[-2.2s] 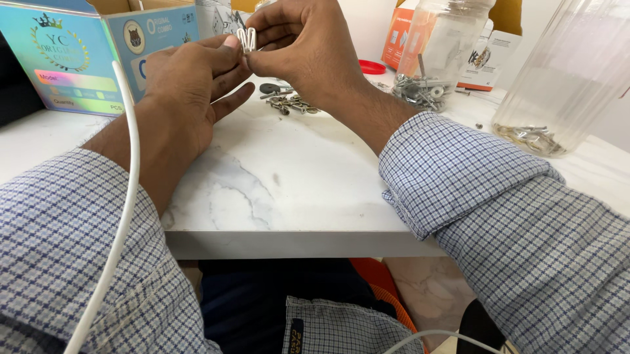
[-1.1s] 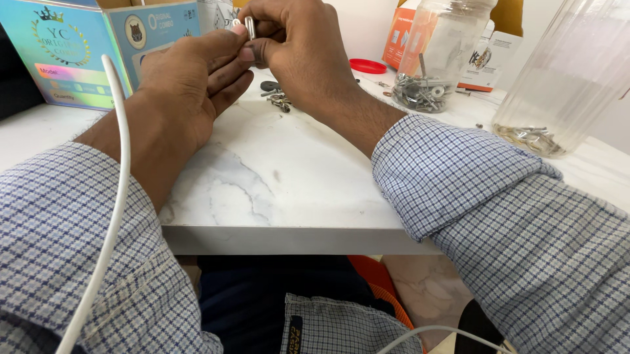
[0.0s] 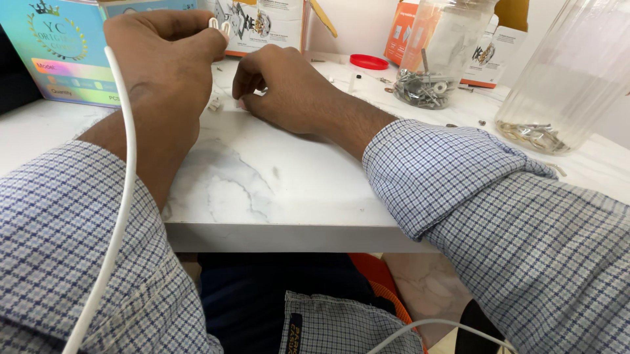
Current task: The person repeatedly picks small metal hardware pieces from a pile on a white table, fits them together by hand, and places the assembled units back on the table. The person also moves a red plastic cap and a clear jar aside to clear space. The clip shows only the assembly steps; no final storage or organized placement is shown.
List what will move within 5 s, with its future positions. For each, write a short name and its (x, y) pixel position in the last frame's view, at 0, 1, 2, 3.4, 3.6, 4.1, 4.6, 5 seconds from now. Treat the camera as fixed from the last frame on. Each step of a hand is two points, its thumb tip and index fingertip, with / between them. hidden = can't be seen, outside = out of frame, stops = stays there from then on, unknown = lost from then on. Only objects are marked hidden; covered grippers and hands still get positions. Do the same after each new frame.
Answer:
bunch of white U-shaped plastic clips: (219, 29) (244, 53) (247, 59) (255, 49) (256, 55) (257, 57) (240, 35) (250, 36)
left hand: (220, 33)/(211, 20) (240, 62)/(228, 30) (242, 64)/(217, 20) (245, 54)/(212, 13) (246, 58)/(218, 14) (247, 64)/(223, 19) (236, 39)/(203, 24) (243, 41)/(222, 27)
right hand: (249, 100)/(244, 96) (261, 50)/(264, 24) (263, 59)/(264, 34) (272, 48)/(261, 51) (271, 52)/(264, 57) (272, 53)/(264, 59) (267, 39)/(255, 30) (260, 33)/(252, 22)

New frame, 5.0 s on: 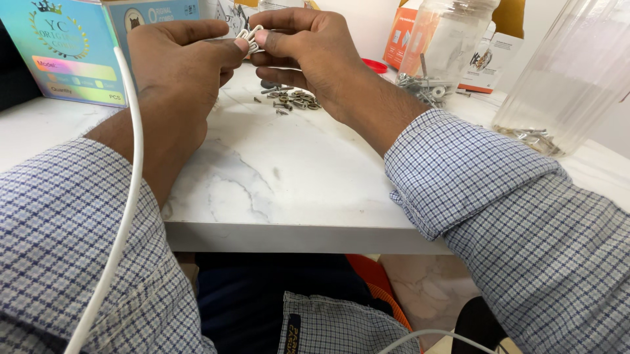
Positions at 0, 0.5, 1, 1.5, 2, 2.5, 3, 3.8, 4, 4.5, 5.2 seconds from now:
bunch of white U-shaped plastic clips: (250, 39) (242, 37) (240, 32) (246, 42) (257, 84) (328, 18) hidden hidden hidden hidden hidden
bunch of small white plastic pieces: hidden hidden hidden hidden hidden hidden hidden (240, 63) (236, 61) (185, 42) (199, 38)
left hand: (243, 44)/(222, 30) (230, 50)/(224, 29) (234, 38)/(227, 28) (239, 53)/(232, 35) (192, 58)/(207, 28) (203, 70)/(224, 60) (209, 91)/(176, 46) (247, 71)/(233, 58) (238, 63)/(229, 59) (181, 41)/(185, 43) (192, 35)/(201, 29)
right hand: (260, 36)/(252, 25) (272, 31)/(264, 27) (264, 38)/(248, 25) (268, 41)/(257, 36) (259, 69)/(258, 65) outside/(312, 1) (252, 101)/(243, 73) (241, 68)/(244, 59) (238, 66)/(242, 61) (217, 108)/(225, 85) (253, 84)/(234, 80)

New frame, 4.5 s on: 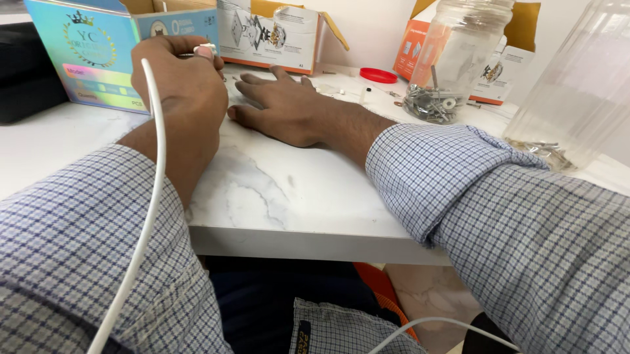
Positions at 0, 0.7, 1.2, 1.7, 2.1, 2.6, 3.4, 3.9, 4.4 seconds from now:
bunch of small white plastic pieces: (206, 49) (219, 45) (241, 35) (252, 41) (251, 40) stops
left hand: (202, 48)/(205, 50) (213, 43)/(221, 37) (232, 43)/(242, 26) (241, 43)/(253, 33) (244, 40)/(258, 30) (241, 45)/(261, 30) (242, 44)/(265, 33) (243, 41)/(257, 27) (248, 40)/(251, 29)
right hand: (233, 112)/(241, 90) (269, 89)/(250, 85) (273, 46)/(263, 30) (269, 41)/(266, 28) (283, 40)/(273, 32) (283, 57)/(271, 49) (268, 38)/(266, 61) (263, 41)/(277, 57) (261, 46)/(258, 51)

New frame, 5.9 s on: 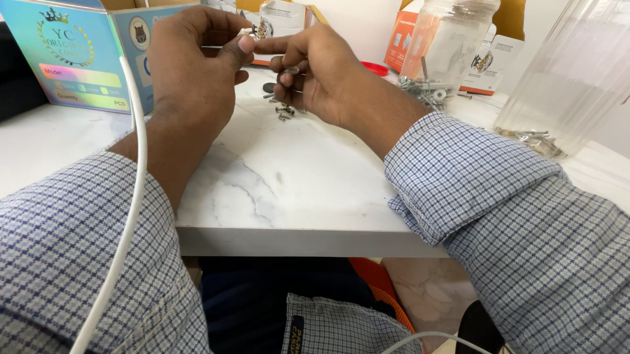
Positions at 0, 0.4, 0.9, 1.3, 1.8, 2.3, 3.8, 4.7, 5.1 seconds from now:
bunch of small white plastic pieces: (245, 32) (235, 31) (236, 40) (239, 44) (241, 49) (244, 53) (244, 53) (249, 55) (251, 57)
left hand: (249, 36)/(244, 33) (243, 36)/(235, 44) (242, 46)/(235, 45) (245, 48)/(241, 42) (244, 52)/(240, 44) (244, 55)/(240, 46) (241, 52)/(240, 53) (241, 52)/(242, 48) (246, 55)/(246, 51)
right hand: (290, 65)/(256, 53) (329, 44)/(327, 38) (347, 67)/(342, 62) (327, 93)/(312, 85) (347, 94)/(335, 85) (337, 96)/(335, 96) (306, 95)/(300, 90) (333, 94)/(323, 86) (324, 95)/(316, 88)

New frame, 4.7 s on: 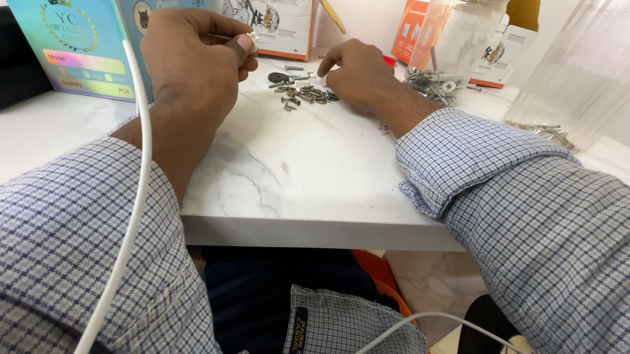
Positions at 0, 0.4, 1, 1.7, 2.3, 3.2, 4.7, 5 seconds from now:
bunch of small white plastic pieces: (253, 40) (255, 42) (251, 43) (248, 40) (250, 43) (251, 28) (295, 88) hidden
left hand: (245, 37)/(245, 33) (250, 39)/(250, 35) (252, 50)/(245, 22) (255, 51)/(235, 16) (256, 51)/(243, 25) (258, 37)/(235, 5) (214, 53)/outside (206, 50)/(206, 19)
right hand: (338, 83)/(327, 75) (329, 84)/(321, 76) (305, 53)/(309, 48) (260, 45)/(267, 33) (259, 47)/(264, 32) (263, 33)/(258, 32) (304, 70)/(295, 76) outside

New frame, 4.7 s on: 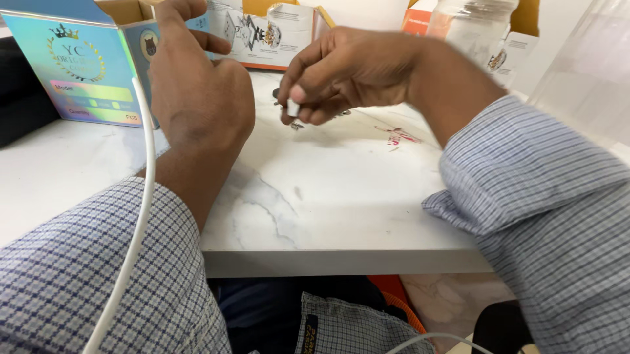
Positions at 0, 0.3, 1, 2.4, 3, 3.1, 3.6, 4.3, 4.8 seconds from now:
clear plastic jar of screws and washers: (466, 51) (466, 51) (466, 51) (466, 51) (466, 51) (466, 51) (466, 51) (495, 60) (495, 60)
left hand: (212, 75)/(193, 15) (203, 72)/(203, 41) (312, 122)/(263, 48) (290, 129)/(288, 115) (291, 124)/(286, 108) (293, 125)/(287, 108) (288, 125)/(280, 108) stops
right hand: (301, 89)/(293, 95) outside (314, 105)/(308, 83) (348, 94)/(349, 79) (363, 151)/(398, 127) (356, 149)/(394, 127) (337, 134)/(368, 111) (404, 93)/(425, 75) (366, 101)/(379, 100)

